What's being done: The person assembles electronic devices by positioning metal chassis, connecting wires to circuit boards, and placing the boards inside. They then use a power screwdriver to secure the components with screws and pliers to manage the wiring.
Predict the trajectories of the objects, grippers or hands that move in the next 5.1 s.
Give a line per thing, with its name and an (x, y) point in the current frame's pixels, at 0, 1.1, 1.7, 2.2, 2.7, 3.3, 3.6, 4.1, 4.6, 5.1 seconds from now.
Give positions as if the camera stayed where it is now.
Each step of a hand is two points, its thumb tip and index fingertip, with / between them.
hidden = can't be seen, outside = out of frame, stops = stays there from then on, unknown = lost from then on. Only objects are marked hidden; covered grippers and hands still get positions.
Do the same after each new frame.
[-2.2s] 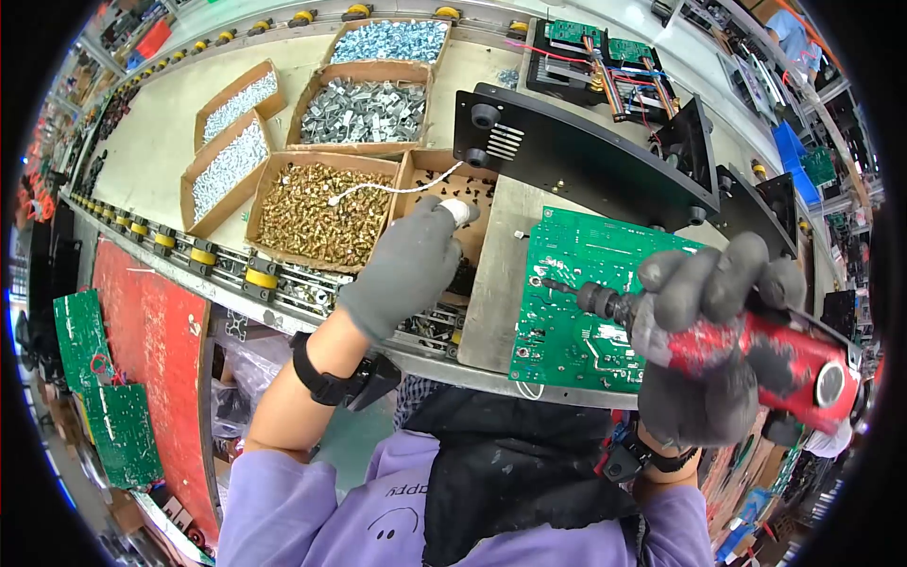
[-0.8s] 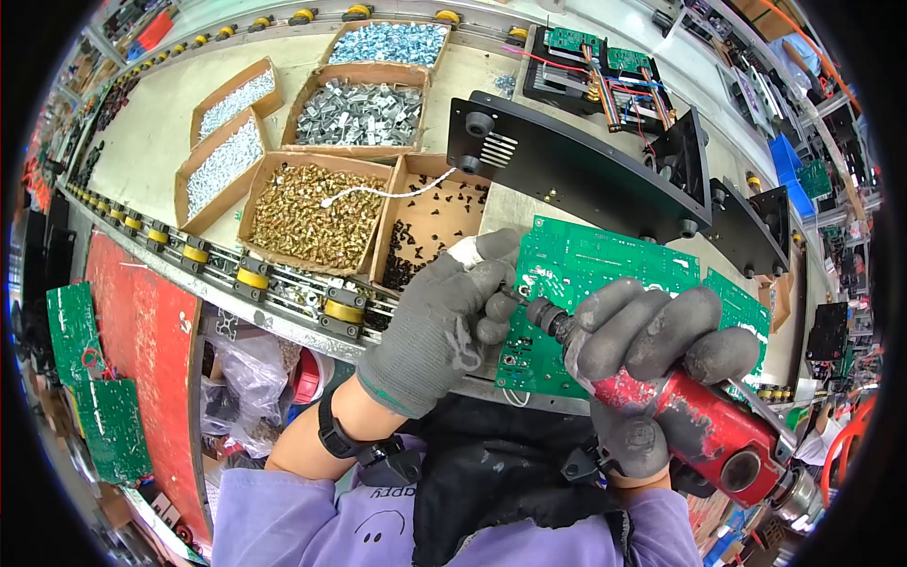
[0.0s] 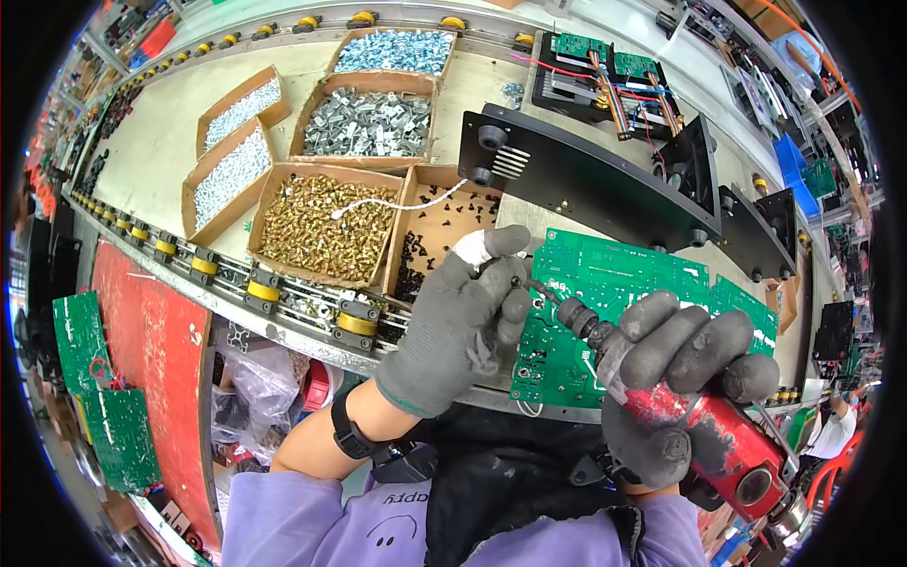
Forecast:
red power screwdriver: (687, 414) (693, 408) (741, 393) (754, 427) (751, 449) (736, 474) (745, 448) (739, 449) (698, 484) (624, 486)
left hand: (508, 263)/(520, 240) (520, 268)/(542, 244) (401, 133)/(382, 128) (404, 145)/(407, 136) (363, 126)/(373, 113) (500, 257)/(512, 243) (465, 254)/(487, 226) (485, 296)/(467, 272) (475, 340)/(483, 326) (506, 404)/(512, 413)
right hand: (642, 482)/(739, 378) (668, 482)/(746, 371) (731, 448)/(780, 379) (746, 469)/(786, 411) (744, 494)/(794, 418) (737, 514)/(799, 447) (763, 475)/(771, 414) (746, 492)/(796, 412) (705, 532)/(765, 454) (593, 513)/(636, 450)

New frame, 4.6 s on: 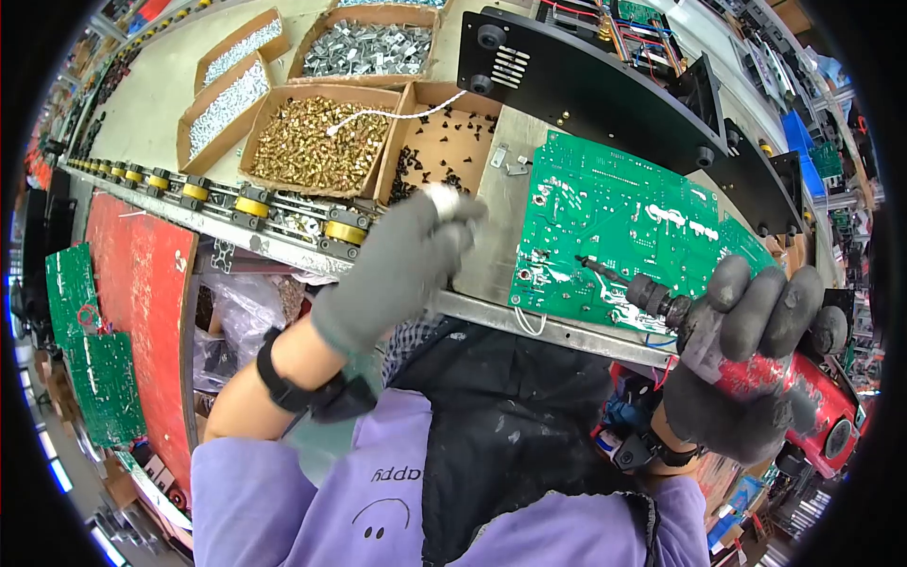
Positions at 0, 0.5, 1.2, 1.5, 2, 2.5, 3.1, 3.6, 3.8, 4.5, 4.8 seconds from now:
red power screwdriver: (751, 377) (672, 357) (619, 361) (612, 332) (621, 309) (613, 317) (797, 324) (813, 326) (811, 309) (773, 276) (796, 261)
left hand: (471, 232)/(480, 221) (506, 312)/(512, 327) (518, 320)/(504, 334) (519, 321)/(507, 334) (518, 320)/(517, 327) (520, 322)/(512, 327) (494, 155)/(496, 149) (447, 201)/(445, 188) (463, 169)/(458, 170) (486, 209)/(494, 211) (472, 176)/(477, 167)
right hand: (768, 443)/(822, 334) (626, 416)/(686, 283) (517, 394)/(563, 267) (494, 368)/(539, 260) (508, 354)/(523, 261) (499, 374)/(508, 265) (758, 379)/(817, 235) (787, 378)/(832, 265) (791, 376)/(842, 238) (722, 378)/(797, 170) (796, 344)/(840, 182)

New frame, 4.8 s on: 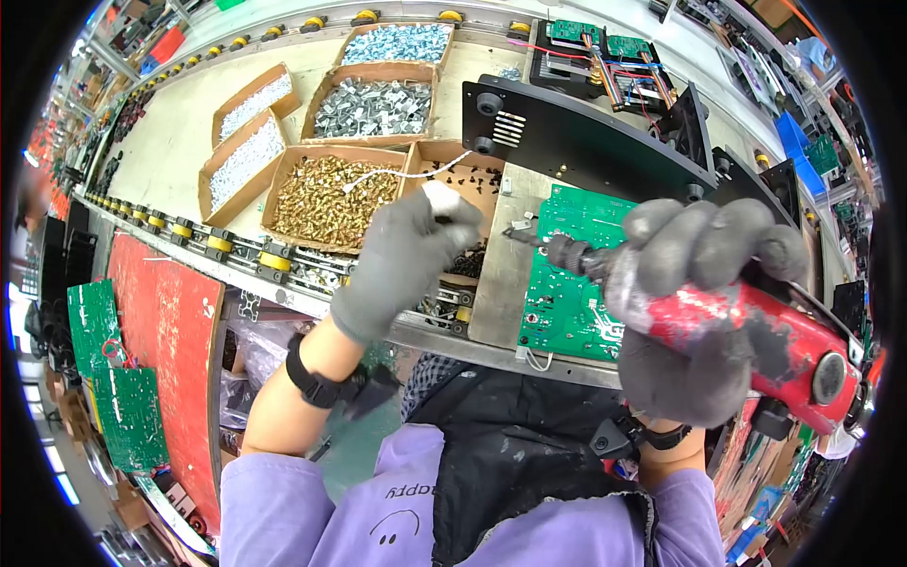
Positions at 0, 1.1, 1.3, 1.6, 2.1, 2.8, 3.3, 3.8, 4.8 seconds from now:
red power screwdriver: (723, 323) (807, 414) (811, 409) (816, 399) (820, 385) (809, 376) (805, 373) (806, 361) (802, 291)
left hand: (473, 240)/(477, 230) (660, 409)/(683, 397) (669, 395)/(680, 384) (682, 395)/(692, 380) (684, 393)/(682, 385) (690, 393)/(686, 388) (688, 404)/(684, 393) (637, 410)/(641, 396) (746, 456)/(747, 438)
right hand: (723, 391)/(779, 243) (794, 439)/(828, 383) (795, 420)/(833, 363) (777, 426)/(823, 364) (781, 403)/(815, 347) (774, 380)/(800, 329) (763, 384)/(793, 327) (786, 372)/(794, 307) (777, 331)/(798, 287)

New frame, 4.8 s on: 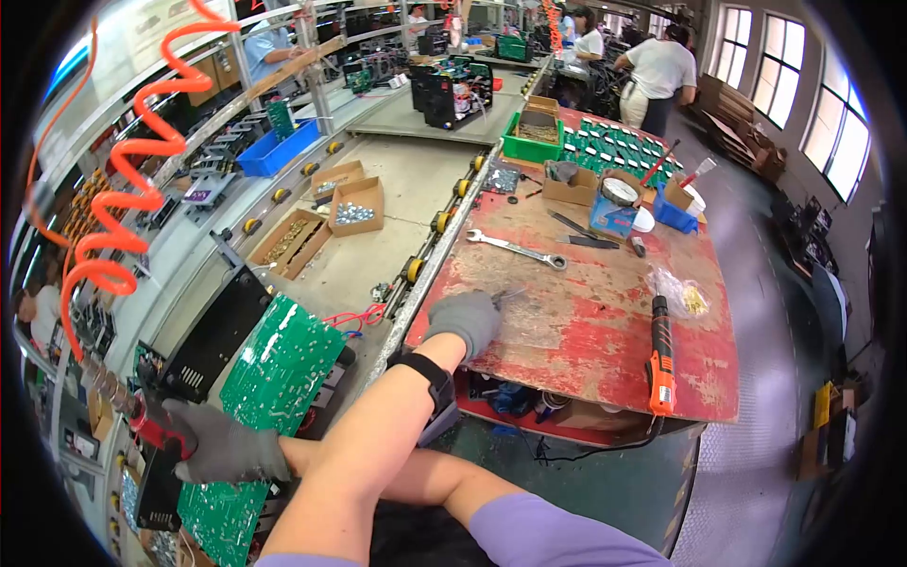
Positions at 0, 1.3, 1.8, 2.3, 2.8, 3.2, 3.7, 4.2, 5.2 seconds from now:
red power screwdriver: (159, 428) (165, 450) (171, 452) (169, 458) (176, 476) (175, 476) (165, 487) (141, 561) hidden
green-handled pliers: (499, 298) (292, 516) (295, 513) (297, 509) (216, 564) (196, 559) outside stops
left hand: (496, 314)/(476, 310) (263, 553)/(256, 553) (266, 544)/(261, 546) (273, 544)/(266, 552) outside outside (216, 565)/(214, 561) outside/(185, 559) (176, 566)/(197, 561)
right hand: (181, 466)/(165, 420) (184, 490)/(160, 445) (194, 496)/(170, 460) (191, 498)/(166, 456) (184, 496)/(158, 437) (187, 496)/(162, 442) (179, 504)/(143, 447) outside/(116, 530) unknown

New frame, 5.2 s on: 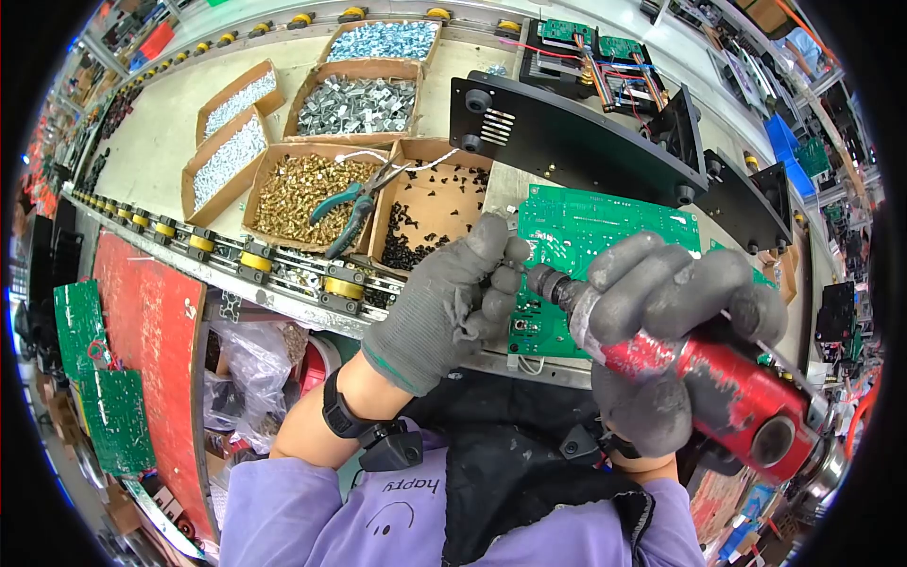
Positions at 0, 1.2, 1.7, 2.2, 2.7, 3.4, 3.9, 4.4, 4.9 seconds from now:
red power screwdriver: (687, 376) (818, 409) (805, 394) (813, 370) (796, 347) (792, 342) (784, 341) (779, 344) (785, 348)
green circuit board: (602, 262) (602, 262) (598, 273) (591, 270) (584, 270) (583, 269) (577, 262) (592, 261) (592, 261)
left hand: (477, 215)/(518, 261) (680, 438)/(680, 429) (681, 387)/(683, 389) (686, 376)/(685, 371) (688, 373)/(684, 369) (690, 374)/(687, 369) (681, 369)/(679, 362) (659, 422)/(659, 393) (375, 209)/(382, 202)
right hand: (662, 443)/(775, 293) (812, 415)/(836, 363) (801, 395)/(821, 339) (789, 395)/(817, 324) (766, 353)/(776, 295) (749, 363)/(772, 316) (738, 361)/(762, 322) (746, 353)/(767, 303) (761, 358)/(776, 302)

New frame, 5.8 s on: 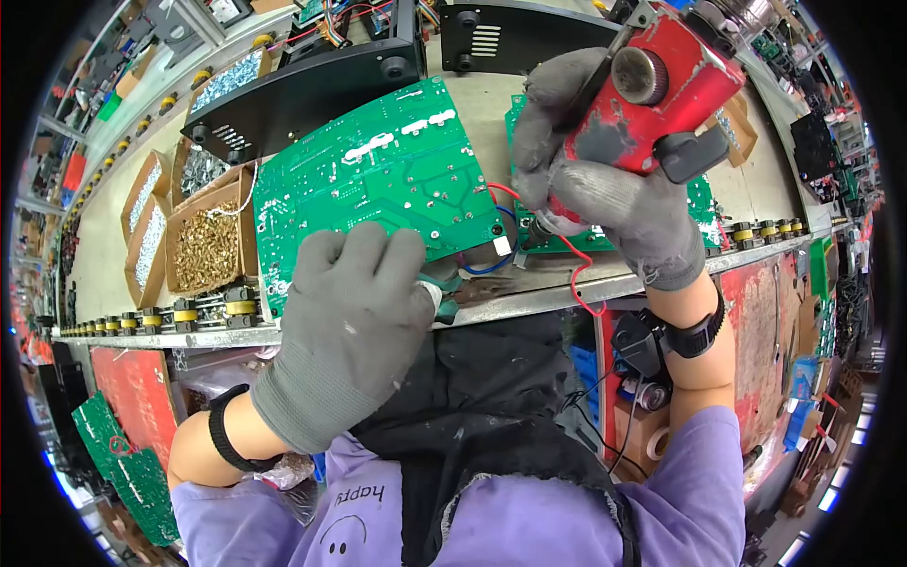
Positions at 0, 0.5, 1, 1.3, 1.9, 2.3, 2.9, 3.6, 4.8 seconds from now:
red power screwdriver: (638, 111) (636, 119) (677, 133) (667, 144) (640, 162) (771, 238) (725, 271) (766, 247) (722, 199)
green-handled pliers: (446, 286) (470, 262) (486, 283) (500, 294) (520, 294) (504, 306) (629, 150) (653, 146) (525, 298)
left hand: (403, 310)/(395, 305) (431, 294)/(423, 280) (451, 307)/(443, 304) (458, 310)/(448, 313) (475, 307)/(466, 304) (440, 317)/(458, 296) (571, 171)/(582, 137) (589, 149)/(607, 121) (456, 345)/(452, 312)
right hand: (556, 182)/(524, 77) (554, 184)/(533, 79) (583, 203)/(561, 84) (563, 230)/(554, 161) (566, 230)/(566, 139) (714, 259)/(727, 118) (637, 283)/(677, 188) (732, 266)/(749, 149) (661, 233)/(669, 111)

